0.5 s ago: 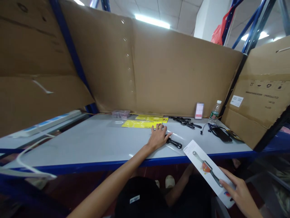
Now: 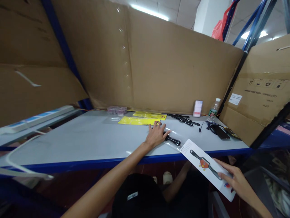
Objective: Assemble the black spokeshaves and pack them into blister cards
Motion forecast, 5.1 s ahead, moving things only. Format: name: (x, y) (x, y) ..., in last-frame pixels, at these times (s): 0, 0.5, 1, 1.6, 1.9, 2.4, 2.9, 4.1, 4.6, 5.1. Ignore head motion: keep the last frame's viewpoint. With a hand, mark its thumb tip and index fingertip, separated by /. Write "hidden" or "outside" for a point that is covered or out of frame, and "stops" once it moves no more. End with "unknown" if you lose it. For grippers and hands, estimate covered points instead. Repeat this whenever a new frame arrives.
yellow and white backing card: (208, 168) (207, 163) (198, 160) (200, 156) (197, 154) (182, 144) (182, 151) (179, 144) (175, 140) (171, 138)
black spokeshave: (166, 137) (166, 138) (165, 137) (164, 136) (163, 137) hidden hidden (156, 131) hidden hidden
clear plastic blister shell: (168, 137) (168, 138) (166, 137) (165, 137) (164, 137) (160, 132) (162, 135) (170, 138) (172, 139) (170, 138)
left hand: (170, 131)/(166, 128) (170, 131)/(167, 129) (170, 132)/(166, 129) (163, 125)/(159, 123) (161, 124)/(157, 125) (160, 123)/(156, 124) (163, 126)/(160, 126) (153, 129)/(156, 131) (152, 130)/(155, 131) (152, 130)/(152, 130)
right hand: (217, 172)/(213, 159) (216, 165)/(209, 154) (206, 159)/(203, 154) (216, 168)/(214, 171) (213, 165)/(214, 169) (197, 153)/(198, 157) (197, 161)/(195, 165) (195, 153)/(199, 164) (190, 148)/(191, 155) (186, 145)/(189, 152)

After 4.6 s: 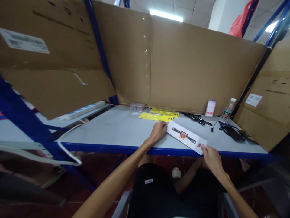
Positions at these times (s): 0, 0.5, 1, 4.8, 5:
yellow and white backing card: (187, 137) (184, 135) (185, 135) (192, 136) (191, 141)
left hand: (167, 126)/(169, 127) (166, 126)/(166, 126) (164, 127)/(165, 126) (182, 134)/(183, 131) (177, 143)/(178, 139)

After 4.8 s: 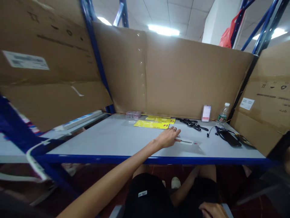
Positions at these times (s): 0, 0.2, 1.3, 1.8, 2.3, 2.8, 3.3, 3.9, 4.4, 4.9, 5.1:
yellow and white backing card: (185, 142) (184, 147) (152, 147) (103, 136) (99, 136) stops
black spokeshave: hidden (180, 144) (151, 143) (102, 133) stops
clear plastic blister shell: (183, 142) (181, 145) (152, 145) (102, 135) (100, 134) stops
clear plastic blister shell: hidden hidden hidden hidden (137, 119) (152, 138) (153, 138) (165, 141) (173, 144) (171, 145) (171, 143)
black spokeshave: (196, 127) (196, 127) (196, 127) (196, 127) (196, 127) (196, 127) (192, 126) (187, 136) (185, 131) (171, 141) (170, 140)
left hand: (177, 140)/(179, 136) (172, 149)/(174, 145) (160, 146)/(162, 142) (110, 137)/(116, 129) (142, 125)/(146, 119) (150, 136)/(153, 132) (138, 137)/(149, 131) (155, 146)/(160, 136) (162, 145)/(165, 146) stops

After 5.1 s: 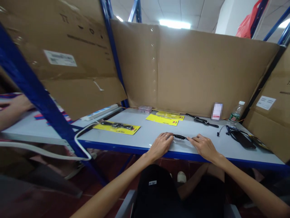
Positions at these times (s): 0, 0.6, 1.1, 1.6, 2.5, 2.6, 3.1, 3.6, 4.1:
yellow and white backing card: (162, 120) (162, 120) (162, 120) (162, 120) (162, 120) (162, 120) (162, 120) (162, 121) (168, 112)
left hand: (170, 140)/(173, 142) (171, 141)/(173, 142) (170, 142)/(173, 142) (171, 142)/(175, 140) (172, 133)/(172, 132) (169, 136)/(170, 134) (163, 138)/(167, 137) (163, 141)/(167, 138) (159, 142)/(166, 137)
right hand: (195, 143)/(187, 138) (196, 145)/(189, 142) (187, 143)/(186, 142) (193, 147)/(190, 144) (195, 138)/(192, 137) (195, 139)/(192, 138) (192, 141)/(191, 140) (172, 122)/(173, 120) (177, 117)/(179, 119)

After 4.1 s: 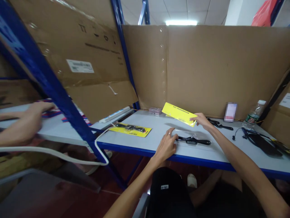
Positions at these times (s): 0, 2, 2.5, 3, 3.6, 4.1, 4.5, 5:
clear plastic blister shell: (191, 140) (192, 141) (190, 140) (194, 146) (192, 147) stops
yellow and white backing card: (179, 114) hidden hidden (281, 193) (255, 192) (256, 186) (251, 180) (232, 168)
left hand: (171, 145)/(178, 140) (196, 140)/(195, 125) (197, 148)/(198, 128) (202, 160)/(205, 141) (204, 162)/(203, 140) (204, 163)/(204, 140) (204, 162)/(205, 141) (200, 154)/(200, 133)

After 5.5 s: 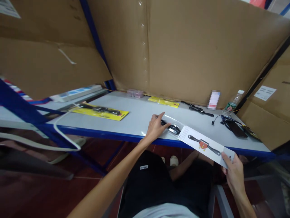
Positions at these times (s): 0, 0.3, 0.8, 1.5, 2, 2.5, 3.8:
clear plastic blister shell: (172, 128) (176, 131) (180, 132) (178, 132) (143, 109) (131, 103) (131, 103)
yellow and white backing card: (206, 146) (182, 135) (182, 133) (181, 133) (145, 109) (132, 102) (132, 102)
yellow and white backing card: (164, 102) (164, 102) (164, 102) (164, 102) (164, 102) (161, 101) (177, 126)
left hand: (169, 123)/(164, 113) (170, 123)/(168, 116) (167, 124)/(161, 113) (163, 125)/(161, 114) (143, 120)/(153, 106) (147, 120)/(153, 109) (168, 133)/(169, 122)
right hand: (221, 152)/(222, 153) (198, 143)/(200, 144) (202, 146)/(201, 152) (198, 142)/(199, 149) (176, 112)/(175, 115) (171, 103)/(171, 101) (207, 117)/(206, 116)

